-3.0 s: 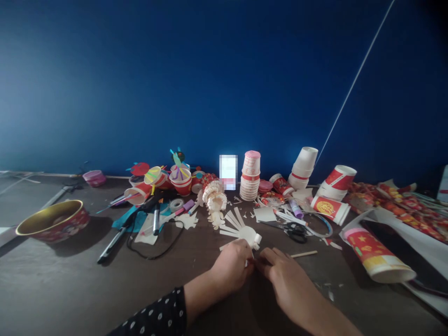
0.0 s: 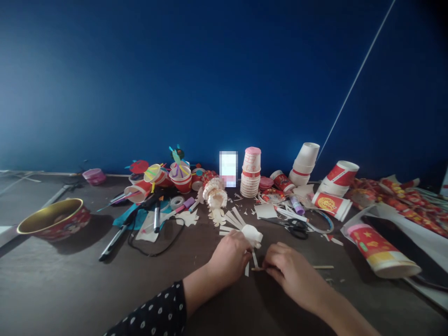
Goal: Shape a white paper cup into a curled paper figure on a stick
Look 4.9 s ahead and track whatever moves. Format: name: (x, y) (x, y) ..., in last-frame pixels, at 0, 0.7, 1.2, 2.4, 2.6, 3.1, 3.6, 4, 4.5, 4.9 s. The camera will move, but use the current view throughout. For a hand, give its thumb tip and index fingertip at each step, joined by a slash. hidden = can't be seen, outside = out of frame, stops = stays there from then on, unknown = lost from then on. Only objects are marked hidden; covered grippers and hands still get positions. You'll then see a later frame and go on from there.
thin wooden stick: (318, 267) (317, 265) (312, 262) (302, 256) (302, 256) (301, 256) (304, 254) (301, 256) stops
left hand: (250, 254)/(251, 257) (257, 276)/(258, 273) (250, 262)/(254, 267) (248, 267)/(254, 272) (248, 268)/(254, 268) (248, 267)/(255, 273) (249, 263)/(254, 272) (248, 267)/(254, 270) (250, 265)/(254, 271) (243, 266)/(253, 268)
right hand: (271, 266)/(267, 274) (273, 267)/(267, 277) (269, 261)/(261, 268) (262, 262)/(257, 269) (262, 261)/(255, 267) (262, 258)/(257, 268) (270, 266)/(261, 275) (266, 268)/(260, 277) stops

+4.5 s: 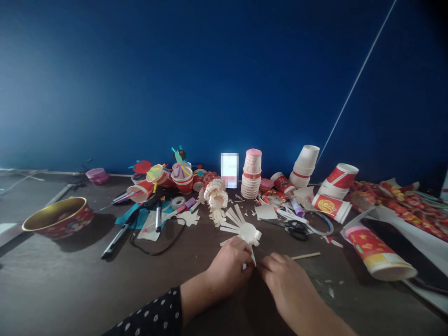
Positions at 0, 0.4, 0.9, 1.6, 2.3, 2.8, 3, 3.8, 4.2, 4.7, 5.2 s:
left hand: (250, 266)/(254, 272) (243, 267)/(253, 269) (250, 266)/(253, 272) (245, 268)/(252, 266) (250, 265)/(255, 270) (251, 265)/(251, 271) (249, 268)/(253, 271) (242, 267)/(251, 262) (245, 266)/(252, 264) stops
right hand: (267, 272)/(259, 279) (265, 272)/(259, 278) (265, 271)/(258, 278) (266, 270)/(256, 276) (272, 267)/(259, 274) (268, 273)/(257, 277) (266, 273)/(256, 275) (264, 270)/(254, 269) (261, 266)/(252, 263) (264, 268)/(255, 268) (264, 271)/(253, 267)

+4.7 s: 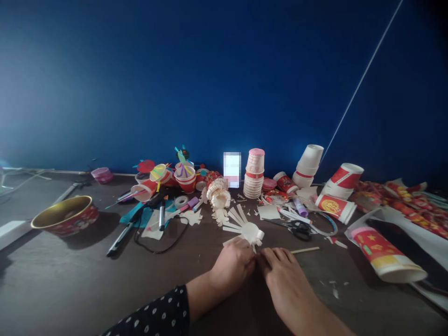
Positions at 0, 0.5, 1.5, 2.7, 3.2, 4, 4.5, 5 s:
left hand: (251, 259)/(251, 266) (249, 259)/(252, 265) (249, 258)/(250, 262) (254, 253)/(249, 261) (243, 253)/(247, 261) (254, 249)/(251, 256) stops
right hand: (267, 268)/(258, 267) (267, 270)/(256, 267) (267, 266)/(255, 262) (271, 267)/(254, 262) (268, 264)/(254, 259) (267, 259)/(253, 253) (282, 259)/(262, 253) (278, 256)/(263, 253)

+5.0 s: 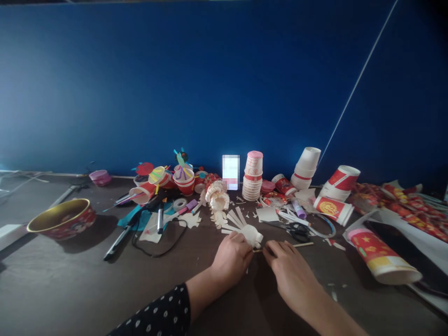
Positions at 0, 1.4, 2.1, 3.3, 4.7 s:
left hand: (251, 251)/(248, 259) (252, 247)/(250, 255) (250, 246)/(249, 252) stops
right hand: (277, 259)/(262, 255) (275, 255)/(260, 248) (276, 258)/(260, 251) (266, 244)/(261, 247) (267, 241)/(265, 248)

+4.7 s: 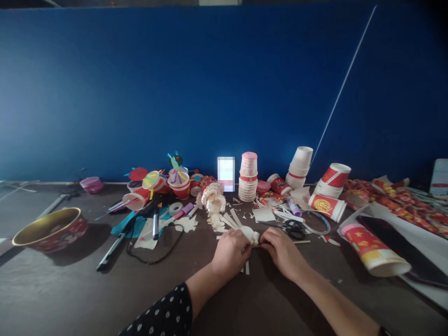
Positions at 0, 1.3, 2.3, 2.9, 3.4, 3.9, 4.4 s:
thin wooden stick: (300, 242) (315, 243) (300, 246) (297, 246) (303, 248) (309, 258) (305, 254)
left hand: (247, 245)/(248, 251) (248, 242)/(247, 249) (247, 240)/(246, 247) (243, 251)/(246, 253) (249, 264)/(249, 266) stops
right hand: (264, 241)/(262, 248) (282, 242)/(277, 249) (260, 262)/(256, 263) (255, 264)/(257, 269) (263, 256)/(259, 262) stops

